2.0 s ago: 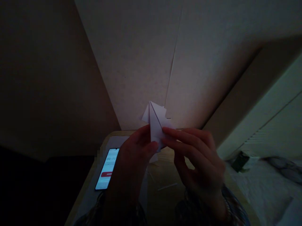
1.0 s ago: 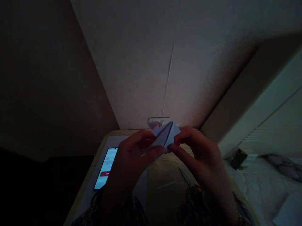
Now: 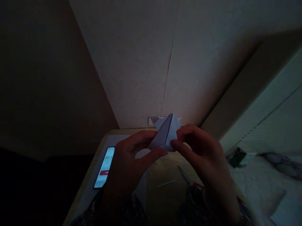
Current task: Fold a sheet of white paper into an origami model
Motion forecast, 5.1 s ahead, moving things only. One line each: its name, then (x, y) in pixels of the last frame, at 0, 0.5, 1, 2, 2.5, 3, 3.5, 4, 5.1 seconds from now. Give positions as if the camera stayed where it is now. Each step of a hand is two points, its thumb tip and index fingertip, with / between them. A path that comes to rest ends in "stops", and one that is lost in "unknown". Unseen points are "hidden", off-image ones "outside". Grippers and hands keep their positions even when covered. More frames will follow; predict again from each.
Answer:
folded white paper origami model: (167, 133) (165, 133) (169, 130) (170, 126) (168, 126) (168, 126) (164, 124) (164, 124) (156, 132)
left hand: (169, 147)/(165, 137) (166, 144)/(163, 135) (165, 141)/(166, 133) (159, 142)/(161, 128) (157, 142)/(162, 125) (160, 143)/(160, 124) (158, 140)/(156, 125) (158, 141)/(156, 123) (158, 137)/(154, 131)
right hand: (170, 142)/(175, 142) (169, 139)/(173, 147) (168, 141)/(173, 142) (168, 140)/(169, 139) (166, 139)/(167, 140) (168, 137)/(167, 133) (166, 138)/(164, 123) (167, 138)/(163, 123) (162, 147)/(157, 130)

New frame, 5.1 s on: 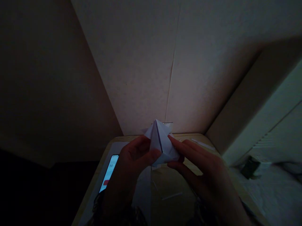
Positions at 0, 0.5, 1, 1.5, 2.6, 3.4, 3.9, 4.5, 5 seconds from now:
left hand: (163, 148)/(158, 141) (164, 148)/(160, 142) (164, 147)/(154, 136) (166, 150)/(159, 134) (165, 156)/(156, 137) (165, 153)/(156, 136) (169, 159)/(154, 137) (169, 158)/(154, 135) (164, 150)/(151, 133)
right hand: (167, 159)/(161, 140) (167, 157)/(162, 140) (169, 159)/(167, 154) (172, 159)/(168, 157) (174, 159)/(170, 161) (172, 159)/(168, 162) (173, 157)/(166, 163) (172, 156)/(167, 161) (170, 159)/(162, 161)

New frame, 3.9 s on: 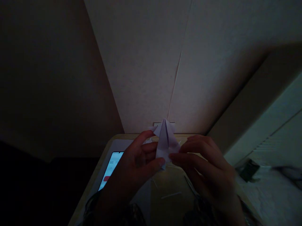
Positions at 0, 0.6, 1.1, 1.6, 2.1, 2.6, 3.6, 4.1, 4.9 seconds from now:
left hand: (175, 157)/(159, 135) (175, 156)/(159, 133) (169, 148)/(155, 132) (160, 140)/(155, 133) (168, 147)/(157, 135) (170, 152)/(158, 135) (173, 155)/(166, 133) (172, 152)/(165, 135) (182, 166)/(168, 135)
right hand: (178, 155)/(171, 161) (177, 154)/(172, 159) (175, 157)/(168, 158) (177, 155)/(171, 151) (177, 153)/(175, 146) (181, 161)/(174, 154) (183, 157)/(179, 159) (179, 159)/(176, 161) (180, 158)/(178, 159)

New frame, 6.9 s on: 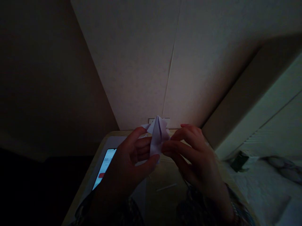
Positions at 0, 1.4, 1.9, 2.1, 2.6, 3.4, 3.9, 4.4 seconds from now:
folded white paper origami model: (159, 134) (165, 126) (167, 126) (166, 126) (166, 127) (164, 128) stops
left hand: (166, 157)/(148, 130) (160, 142)/(150, 131) (154, 148)/(159, 144) (154, 147)/(159, 145) (154, 148)/(158, 150) (149, 146)/(162, 147) (148, 146)/(160, 148) (146, 146)/(159, 149)
right hand: (166, 146)/(162, 152) (170, 142)/(171, 144) (171, 146)/(172, 145) (171, 146)/(173, 143) (172, 145)/(174, 148) (173, 144)/(175, 147) (174, 148)/(176, 149) (174, 148)/(173, 144)

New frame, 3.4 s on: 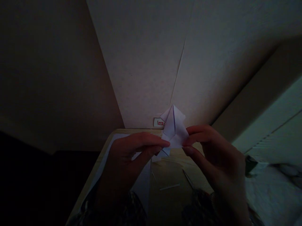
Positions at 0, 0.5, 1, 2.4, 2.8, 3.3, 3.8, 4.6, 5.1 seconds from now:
folded white paper origami model: (173, 128) (174, 128) (173, 129) (169, 131) (166, 134) (168, 137) (173, 140) (177, 143) (177, 136)
left hand: (158, 145)/(173, 147) (157, 145)/(171, 148) (155, 145)/(169, 149) (171, 147)/(163, 137) (169, 146)/(167, 148) (166, 148)/(168, 149) (166, 150)/(169, 152) (171, 148)/(173, 151) (165, 147)/(167, 141)
right hand: (182, 145)/(185, 147) (183, 149)/(186, 149) (183, 148)/(182, 145) (178, 154)/(180, 159) (178, 158)/(187, 137) (180, 148)/(184, 156) (178, 147)/(181, 148) (179, 146)/(186, 151) (181, 141)/(184, 141)

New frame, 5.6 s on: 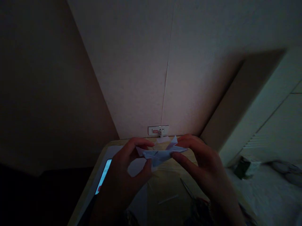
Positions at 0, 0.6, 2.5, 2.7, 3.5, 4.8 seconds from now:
folded white paper origami model: (161, 153) (151, 149) hidden hidden (166, 154) (168, 160)
left hand: (150, 159)/(151, 149) (147, 147)/(136, 133) unknown
right hand: (169, 153)/(170, 155) (169, 152)/(168, 144) (171, 151)/(172, 149) (192, 140)/(191, 140) (177, 149)/(178, 153) (176, 153)/(175, 147)

